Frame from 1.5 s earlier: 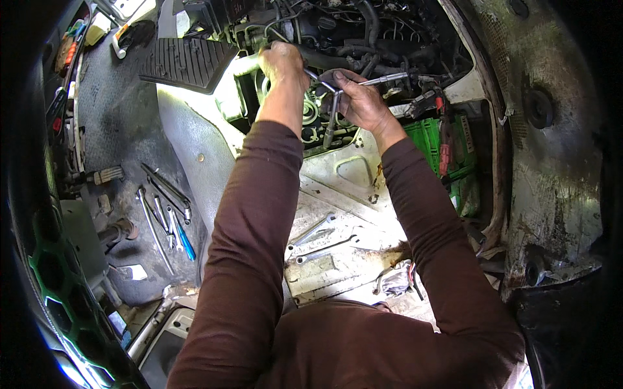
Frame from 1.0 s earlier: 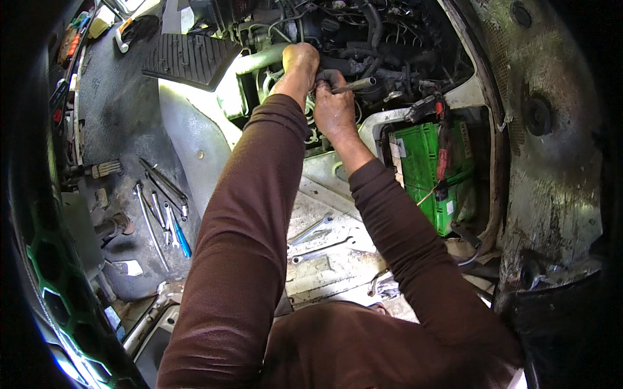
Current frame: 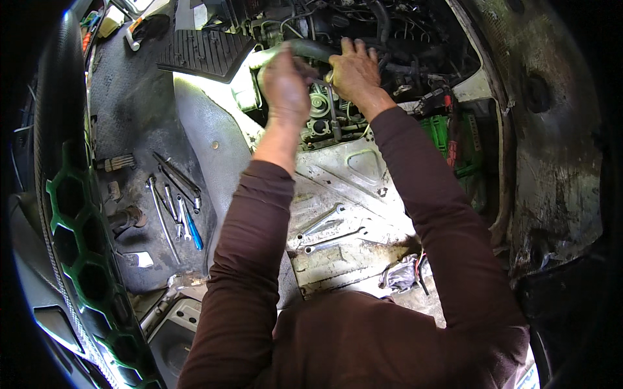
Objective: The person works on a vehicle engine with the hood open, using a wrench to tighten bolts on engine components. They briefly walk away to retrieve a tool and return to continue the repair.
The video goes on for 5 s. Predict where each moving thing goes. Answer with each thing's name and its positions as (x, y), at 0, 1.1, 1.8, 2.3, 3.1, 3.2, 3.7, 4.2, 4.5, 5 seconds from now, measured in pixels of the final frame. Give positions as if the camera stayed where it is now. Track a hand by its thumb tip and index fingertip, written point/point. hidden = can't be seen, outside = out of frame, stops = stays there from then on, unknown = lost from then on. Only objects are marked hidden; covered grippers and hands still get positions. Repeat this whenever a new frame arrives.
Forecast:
Y-shaped three-way socket wrench: (327, 82) (342, 84) (310, 90) (311, 93) (285, 93) (290, 93) (298, 87) (309, 83) (302, 90) (307, 89)
left hand: (302, 43)/(312, 59) (285, 38)/(298, 39) (240, 51)/(257, 56) (263, 49)/(277, 55) (306, 107)/(296, 98) (304, 102)/(295, 101) (286, 72)/(265, 75) (284, 69)/(271, 65) (271, 70)/(273, 72) (258, 62)/(262, 68)
right hand: (331, 73)/(333, 61) (373, 77)/(375, 73) (332, 74)/(328, 65) (352, 84)/(352, 72) (258, 90)/(263, 72) (287, 69)/(293, 67) (286, 75)/(281, 77) (296, 70)/(288, 73) (308, 52)/(298, 55) (332, 46)/(322, 51)

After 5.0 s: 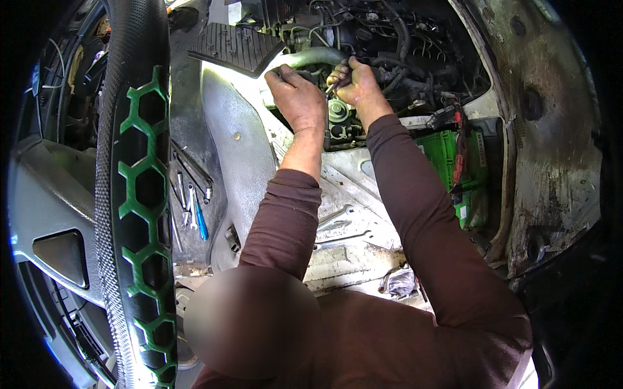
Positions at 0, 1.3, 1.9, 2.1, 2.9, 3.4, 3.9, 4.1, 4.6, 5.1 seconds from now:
Y-shaped three-way socket wrench: (324, 95) (324, 94) (314, 94) (321, 96) (323, 95) (341, 101) (332, 115) (329, 115) (323, 114) (320, 111)
left hand: (282, 64)/(285, 71) (323, 86)/(306, 91) (313, 86)/(297, 93) (318, 85)/(300, 91) (319, 86)/(301, 90) (326, 113)/(321, 113) (320, 140)/(320, 141) (318, 133)/(315, 135) (309, 128)/(309, 129) (298, 126)/(295, 124)
right hand: (349, 56)/(340, 61) (354, 55)/(350, 64) (344, 52)/(342, 64) (353, 54)/(351, 68) (355, 55)/(353, 68) (374, 42)/(365, 60) (356, 47)/(351, 70) (352, 48)/(346, 70) (343, 46)/(341, 68) (333, 46)/(333, 61)

